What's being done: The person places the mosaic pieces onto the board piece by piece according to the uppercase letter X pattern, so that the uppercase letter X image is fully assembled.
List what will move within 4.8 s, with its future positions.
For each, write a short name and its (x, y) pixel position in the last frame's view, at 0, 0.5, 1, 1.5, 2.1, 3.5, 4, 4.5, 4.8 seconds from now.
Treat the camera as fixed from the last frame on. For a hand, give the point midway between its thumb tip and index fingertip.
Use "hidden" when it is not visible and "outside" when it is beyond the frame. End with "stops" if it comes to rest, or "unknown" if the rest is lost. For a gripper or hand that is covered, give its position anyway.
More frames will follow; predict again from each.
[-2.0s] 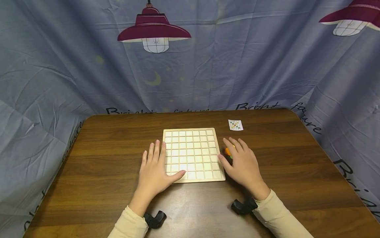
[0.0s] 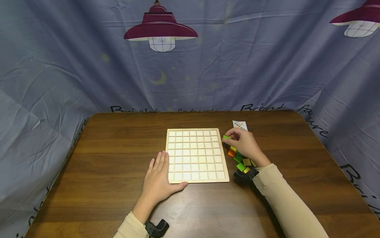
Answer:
green square tile: (226, 138) (194, 134) (181, 137) stops
green square tile: (240, 154) (240, 154) (240, 154) (240, 154) (240, 154) (239, 147) (209, 140) (188, 144) (185, 144)
right hand: (228, 139) (197, 135) (182, 138) (180, 139) (199, 141) (242, 148) (213, 141) (191, 143) (188, 144)

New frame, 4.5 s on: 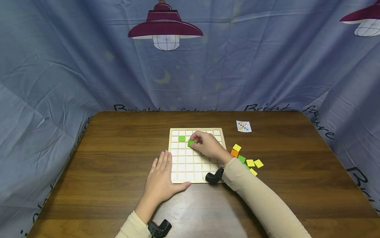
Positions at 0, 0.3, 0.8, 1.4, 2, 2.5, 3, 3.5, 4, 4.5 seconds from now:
orange square tile: (235, 153) (235, 153) (235, 153) (235, 153) (235, 152) (220, 145) (199, 150) stops
right hand: (194, 143) (192, 144) (194, 149) (230, 153) (237, 154) (223, 146) (201, 150) (199, 151) (206, 155) (240, 156)

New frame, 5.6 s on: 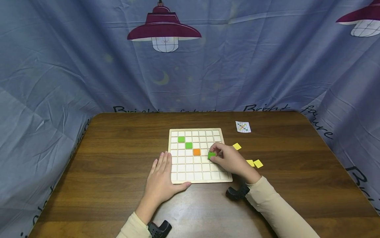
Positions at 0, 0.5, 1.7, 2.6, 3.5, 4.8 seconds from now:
green square tile: (212, 155) (205, 159) stops
green square tile: (244, 168) (244, 168) (244, 168) (230, 160) (214, 167) (214, 167)
right hand: (214, 157) (208, 159) (245, 166) (232, 161) (217, 168) (240, 146)

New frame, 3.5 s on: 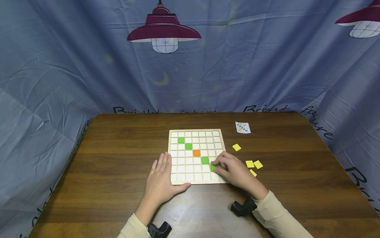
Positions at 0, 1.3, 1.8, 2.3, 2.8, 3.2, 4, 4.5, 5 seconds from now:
yellow square tile: (236, 147) (237, 146) (223, 137) (210, 137) stops
yellow square tile: (258, 165) (258, 165) (258, 165) (258, 165) hidden hidden (257, 164) (244, 149) (210, 143)
right hand: (217, 169) (240, 146) (225, 138) (212, 139) (213, 143) (236, 150) (260, 163) (247, 150) (213, 144)

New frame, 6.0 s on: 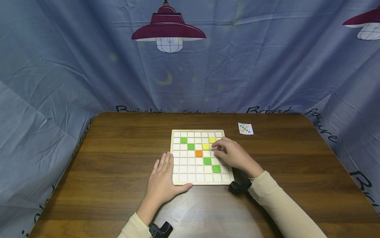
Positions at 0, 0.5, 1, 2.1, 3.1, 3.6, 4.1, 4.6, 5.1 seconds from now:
yellow square tile: hidden (251, 165) (252, 164) (197, 157) (191, 161) stops
yellow square tile: (253, 175) (253, 175) (253, 175) (253, 175) (253, 175) (252, 174) (251, 172) (246, 164) (212, 160)
right hand: (217, 151) (249, 161) (255, 165) (200, 158) (197, 166) (233, 165) (254, 172) (250, 165) (219, 161)

